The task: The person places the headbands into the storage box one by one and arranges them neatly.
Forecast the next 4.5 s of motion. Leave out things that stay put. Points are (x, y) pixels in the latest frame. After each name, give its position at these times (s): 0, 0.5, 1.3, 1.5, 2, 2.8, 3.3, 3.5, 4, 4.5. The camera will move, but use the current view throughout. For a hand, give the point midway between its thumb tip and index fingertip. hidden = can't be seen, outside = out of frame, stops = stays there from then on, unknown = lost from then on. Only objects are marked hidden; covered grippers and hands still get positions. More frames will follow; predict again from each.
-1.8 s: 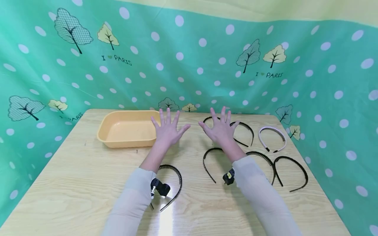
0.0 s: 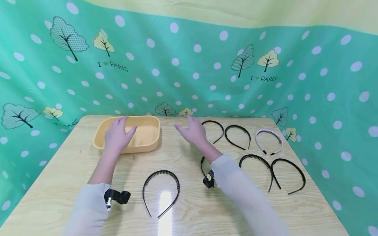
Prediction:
peach plastic storage box: (128, 135) (128, 135) (127, 135) (128, 135) (134, 136) (149, 134) (159, 133) (163, 134) (169, 136) (171, 137)
left hand: (127, 121) (101, 128) (91, 137) (93, 138) (99, 139) (115, 136) (126, 135) (131, 135) (137, 136) (140, 136)
right hand: (177, 119) (163, 129) (154, 135) (154, 136) (160, 136) (175, 136) (185, 136) (189, 137) (195, 138) (197, 139)

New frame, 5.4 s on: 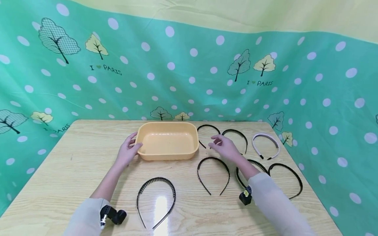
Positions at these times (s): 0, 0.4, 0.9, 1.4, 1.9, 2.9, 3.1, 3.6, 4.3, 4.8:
black toothed headband: (283, 165) (283, 165) (283, 165) (283, 165) (283, 165) (283, 165) (283, 165) (291, 169) (288, 166) (294, 163)
right hand: (208, 142) (223, 139) (241, 141) (253, 145) (262, 150) (273, 163) (275, 163) (279, 167) (279, 166) (282, 161)

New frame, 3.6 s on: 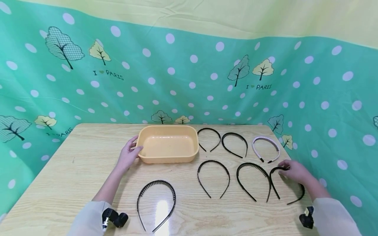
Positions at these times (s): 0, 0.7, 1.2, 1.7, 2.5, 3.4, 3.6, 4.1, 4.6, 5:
black toothed headband: (283, 168) (282, 166) (286, 162) (282, 156) (273, 150) (257, 144) (254, 143) (249, 140) (246, 138) (244, 137)
right hand: (279, 170) (279, 169) (282, 164) (277, 157) (266, 148) (252, 140) (249, 139) (244, 136) (241, 134) (239, 133)

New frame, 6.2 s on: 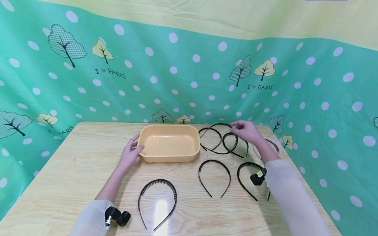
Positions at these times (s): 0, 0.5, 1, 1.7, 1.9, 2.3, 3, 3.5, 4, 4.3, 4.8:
black toothed headband: (236, 132) (230, 132) (223, 133) (212, 133) (209, 133) (204, 134) (197, 136) (193, 138) (188, 141) (186, 143) (183, 143)
right hand: (229, 128) (222, 127) (215, 127) (204, 127) (200, 127) (196, 128) (190, 129) (185, 132) (180, 135) (177, 136) (176, 136)

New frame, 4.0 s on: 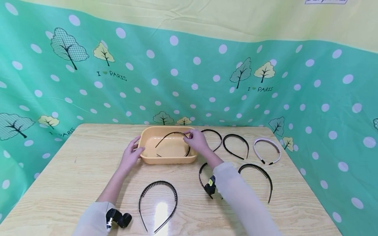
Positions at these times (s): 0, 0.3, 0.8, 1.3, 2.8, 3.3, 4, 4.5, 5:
black toothed headband: (189, 143) (186, 144) (183, 144) stops
right hand: (181, 137) (178, 138) (177, 137) (177, 138) (175, 139) (175, 137) (179, 134) (185, 133) (194, 134)

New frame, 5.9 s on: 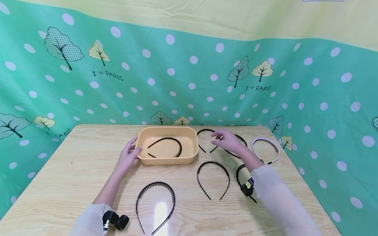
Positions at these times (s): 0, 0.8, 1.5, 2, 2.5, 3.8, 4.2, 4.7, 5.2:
black toothed headband: (243, 166) (243, 166) (243, 166) (243, 166) (255, 163) (255, 163) (257, 159) (256, 157) (259, 152)
right hand: (210, 140) (222, 148) (233, 157) (239, 161) (244, 166) (245, 166) (249, 163) (252, 158) (253, 151)

